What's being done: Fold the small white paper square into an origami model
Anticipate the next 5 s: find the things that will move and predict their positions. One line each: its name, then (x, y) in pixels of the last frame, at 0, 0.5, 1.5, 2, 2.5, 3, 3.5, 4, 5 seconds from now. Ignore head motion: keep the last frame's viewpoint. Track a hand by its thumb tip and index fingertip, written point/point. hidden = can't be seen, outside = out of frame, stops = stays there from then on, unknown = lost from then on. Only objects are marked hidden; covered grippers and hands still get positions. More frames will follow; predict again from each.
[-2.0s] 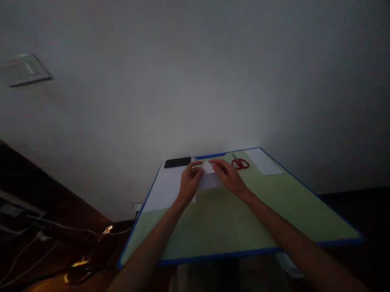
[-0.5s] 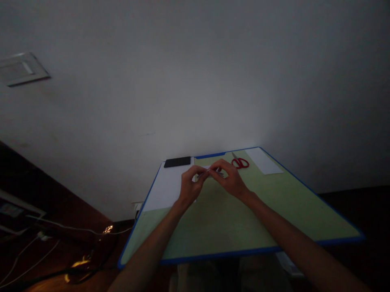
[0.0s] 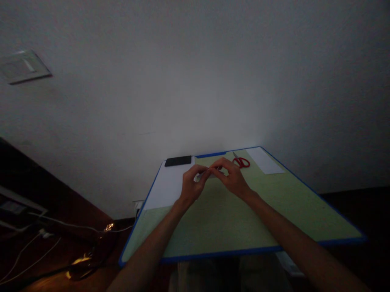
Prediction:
small white origami paper: (207, 170) (209, 174) (208, 171) (208, 172) (207, 171) (208, 172) (209, 174) (210, 175) (210, 179)

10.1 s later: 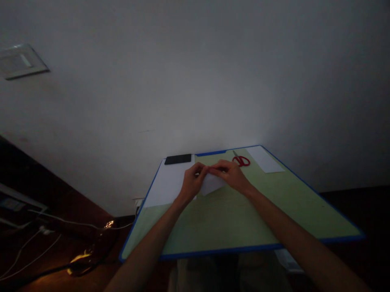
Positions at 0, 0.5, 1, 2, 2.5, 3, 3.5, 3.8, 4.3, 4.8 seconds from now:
small white origami paper: (211, 182) (209, 182) (207, 174) (214, 164) (215, 168) (216, 173) (216, 178) (215, 179) (214, 176) (213, 172)
left hand: (210, 168)/(208, 173) (203, 164)/(201, 171) (200, 160)/(196, 164) (209, 168)/(207, 169) (212, 169)/(208, 169) (215, 173)/(209, 166) (215, 173)/(211, 171) (210, 168)/(211, 169) (208, 166)/(208, 169) (212, 167)/(207, 167)
right hand: (210, 170)/(209, 170) (210, 169)/(214, 174) (214, 167)/(214, 169) (219, 160)/(222, 156) (220, 162)/(220, 158) (218, 167)/(219, 161) (217, 170)/(218, 166) (216, 168)/(213, 165) (216, 175)/(216, 167) (219, 164)/(216, 162)

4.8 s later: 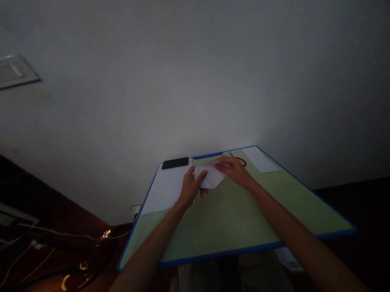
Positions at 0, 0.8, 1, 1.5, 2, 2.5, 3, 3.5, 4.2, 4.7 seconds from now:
left hand: (208, 170)/(204, 170) (206, 169)/(206, 175) (209, 171)/(207, 178) (205, 168)/(205, 175) (199, 166)/(202, 174) (201, 166)/(201, 172) (198, 166)/(197, 166) (193, 165)/(194, 164) (194, 165)/(194, 166) (198, 166)/(193, 167)
right hand: (216, 166)/(212, 165) (212, 167)/(216, 169) (212, 166)/(216, 168) (213, 171)/(214, 169) (212, 172)/(212, 171) (218, 174)/(203, 168) (216, 160)/(218, 162) (210, 172)/(209, 170) (208, 170)/(207, 170) (209, 168)/(212, 170)

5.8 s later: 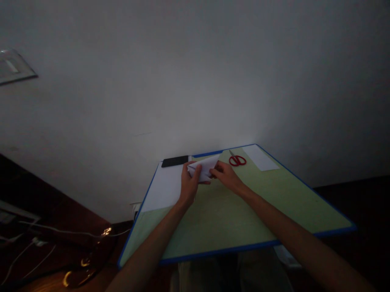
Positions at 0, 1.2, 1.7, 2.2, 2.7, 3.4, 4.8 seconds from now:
left hand: (201, 166)/(196, 164) (198, 165)/(194, 165) (203, 166)/(204, 168) (195, 162)/(195, 162) (204, 166)/(204, 165) (208, 169)/(204, 168) (201, 164)/(195, 156)
right hand: (210, 171)/(209, 169) (207, 169)/(209, 169) (213, 161)/(211, 159) (208, 170)/(209, 160) (210, 167)/(214, 163) (209, 168)/(211, 162) (208, 169)/(208, 170)

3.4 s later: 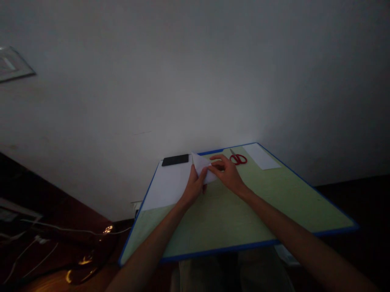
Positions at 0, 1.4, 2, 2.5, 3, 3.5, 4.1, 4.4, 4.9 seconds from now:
small white origami paper: (204, 168) (204, 174) (202, 177) (202, 177) (202, 177) (208, 174) stops
left hand: (207, 168)/(203, 166) (200, 163)/(194, 154) (195, 159)/(193, 162) (191, 159)/(193, 162) (191, 158)/(192, 161) (195, 165)/(192, 164) (195, 164)/(191, 162) (196, 163)/(191, 162) (192, 162)/(188, 160)
right hand: (209, 167)/(210, 160) (208, 168)/(208, 168) (208, 170)/(208, 171) (208, 172)/(207, 172) (208, 172)/(208, 172) (213, 169)/(212, 170) (214, 168)/(213, 168) (214, 168)/(213, 169) (212, 166)/(209, 165)

